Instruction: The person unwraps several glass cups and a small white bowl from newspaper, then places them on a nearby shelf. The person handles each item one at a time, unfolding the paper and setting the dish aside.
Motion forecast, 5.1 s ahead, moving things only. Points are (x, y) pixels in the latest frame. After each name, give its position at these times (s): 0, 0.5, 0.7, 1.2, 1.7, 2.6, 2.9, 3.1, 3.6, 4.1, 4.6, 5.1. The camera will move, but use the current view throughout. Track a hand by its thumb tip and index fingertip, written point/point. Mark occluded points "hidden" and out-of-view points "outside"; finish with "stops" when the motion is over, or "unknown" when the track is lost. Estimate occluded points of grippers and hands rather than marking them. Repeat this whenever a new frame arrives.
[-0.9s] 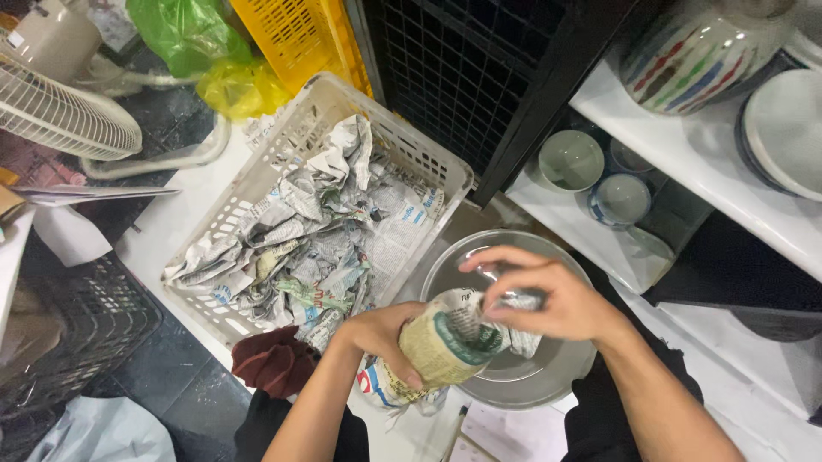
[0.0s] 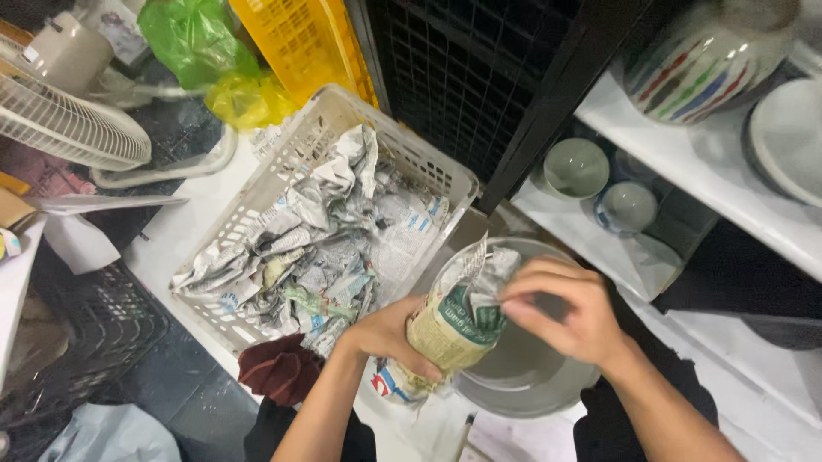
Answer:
newspaper sheet with green and yellow print: (446, 327) (451, 327) (451, 312) (461, 316) (457, 299) (376, 251) (387, 258) (390, 263) (400, 266) (427, 223) (415, 220) (389, 239)
left hand: (429, 378)/(460, 321) (447, 378)/(469, 310) (443, 364)/(459, 295) (446, 370)/(461, 293) (457, 348)/(461, 277) (360, 259)/(394, 247) (365, 286)/(411, 263) (370, 292)/(409, 260) (380, 294)/(412, 263) (378, 301)/(402, 247) (402, 267)/(406, 248) (316, 289)/(392, 249)
right hand: (514, 306)/(509, 293) (499, 308)/(484, 298) (511, 281)/(504, 271) (527, 260)/(502, 287) (525, 281)/(515, 282) (435, 349)/(437, 309) (448, 301)/(444, 278) (447, 303)/(448, 266) (432, 336)/(439, 272) (428, 309)/(461, 262) (426, 304)/(478, 242) (456, 309)/(456, 237)

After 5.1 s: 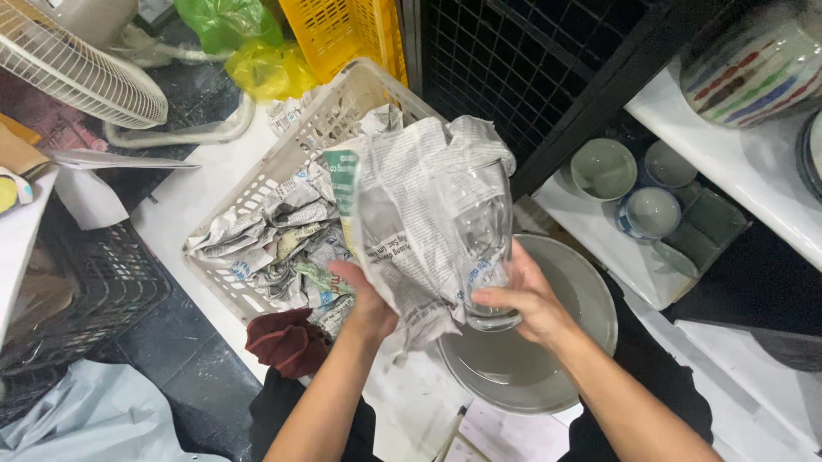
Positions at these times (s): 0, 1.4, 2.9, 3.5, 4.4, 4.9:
newspaper sheet with green and yellow print: (411, 225) (374, 277) (351, 225) (426, 211) (483, 225) (484, 314)
tall clear drinking glass: (482, 250) (457, 270) (448, 282) (596, 262) (616, 234) (642, 258)
left hand: (335, 268)/(412, 235) (362, 270)/(410, 241) (377, 260)/(369, 212) (392, 258)/(365, 176) (450, 314)/(469, 278) (342, 278)/(391, 235)
right hand: (478, 298)/(481, 227) (466, 329)/(470, 231) (466, 351)/(443, 266) (612, 353)/(539, 247) (596, 320)/(554, 221) (659, 356)/(563, 260)

